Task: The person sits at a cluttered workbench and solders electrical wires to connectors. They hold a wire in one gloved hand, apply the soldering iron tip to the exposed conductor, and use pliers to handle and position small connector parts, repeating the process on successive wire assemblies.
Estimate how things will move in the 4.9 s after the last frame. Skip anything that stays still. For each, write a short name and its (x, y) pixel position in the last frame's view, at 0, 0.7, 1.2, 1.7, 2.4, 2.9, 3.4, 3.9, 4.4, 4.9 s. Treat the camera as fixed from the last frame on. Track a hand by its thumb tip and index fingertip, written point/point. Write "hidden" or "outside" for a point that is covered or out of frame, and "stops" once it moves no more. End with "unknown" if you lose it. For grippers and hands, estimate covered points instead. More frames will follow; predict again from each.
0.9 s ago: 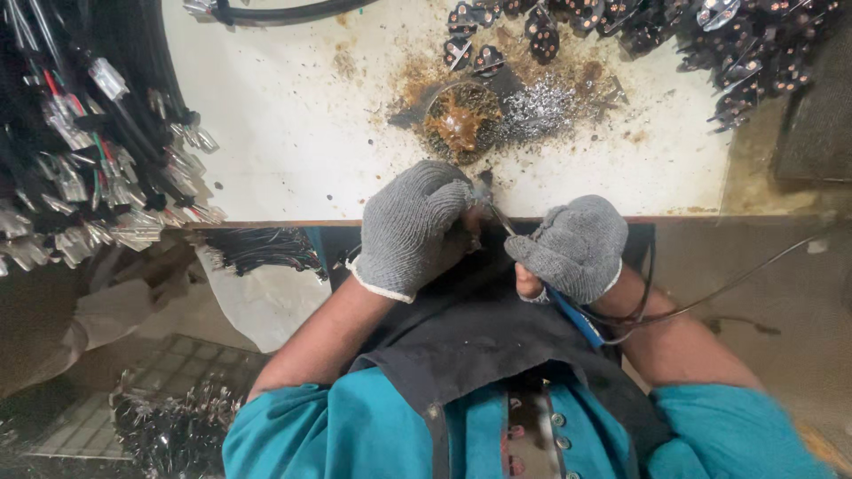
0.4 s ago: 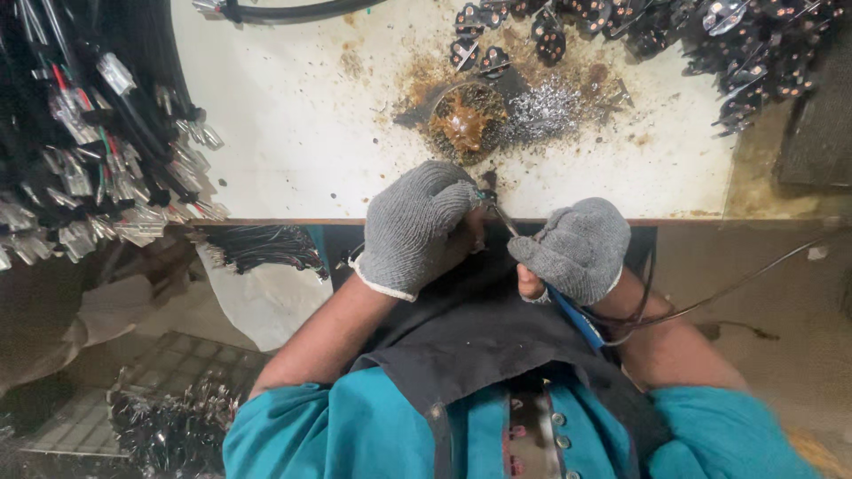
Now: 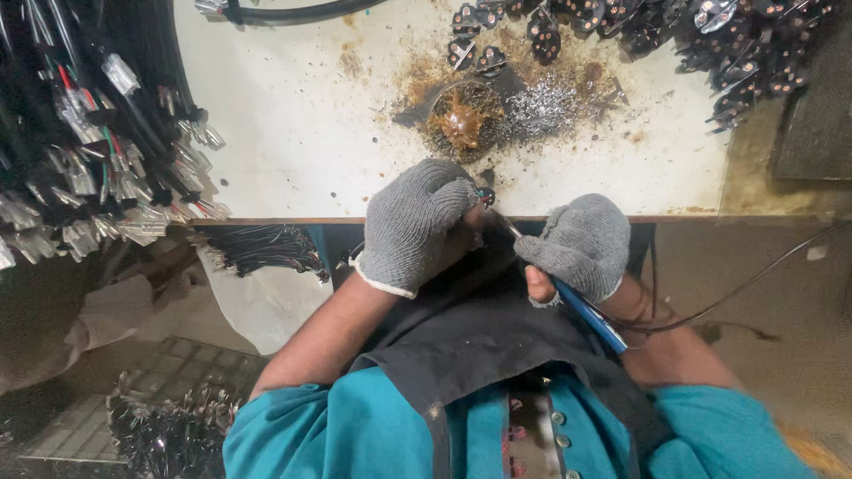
blue-handled soldering iron: (556, 282) (566, 285) (563, 285) (569, 278) (580, 226) (552, 217) (551, 231) (666, 4) (609, 163) (555, 194)
small round black connector: hidden hidden hidden hidden hidden hidden hidden hidden (554, 146) (494, 175)
right hand: (527, 261)/(520, 250) (537, 269)/(527, 260) (532, 266)/(523, 256) (536, 261)/(534, 246) (543, 216)/(538, 191) (508, 207)/(498, 195) (517, 198)/(505, 187) (621, 3)/outside (559, 156)/(567, 151) (515, 176)/(516, 170)

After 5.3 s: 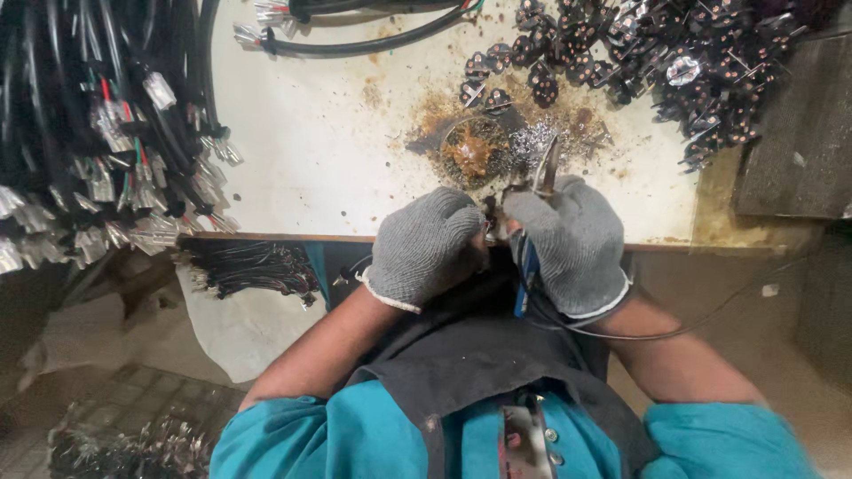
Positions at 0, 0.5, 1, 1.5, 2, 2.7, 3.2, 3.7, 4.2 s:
blue-handled soldering iron: (535, 226) (533, 233) (553, 242) (576, 239) (544, 224) (541, 226) (604, 261) (607, 294) (594, 290)
black cable with round connector: (466, 237) (465, 238) (467, 237) (416, 248) (406, 164) outside outside outside hidden
small round black connector: (495, 202) (501, 188) (515, 194) (520, 194) (509, 198) (496, 203) (501, 193) stops
black cable with exposed wires: hidden hidden hidden hidden hidden (81, 19) (440, 270) (433, 295) (425, 290)
left hand: (477, 237)/(472, 228) (475, 238)/(472, 227) (483, 230)/(472, 225) (421, 264)/(424, 231) unknown
right hand: (514, 217)/(512, 205) (510, 222)/(510, 213) (489, 250)/(508, 210) (504, 238)/(532, 207) (523, 210)/(513, 193) (497, 216)/(508, 196) (518, 252)/(527, 228) (530, 282)/(524, 271) (517, 274)/(513, 264)

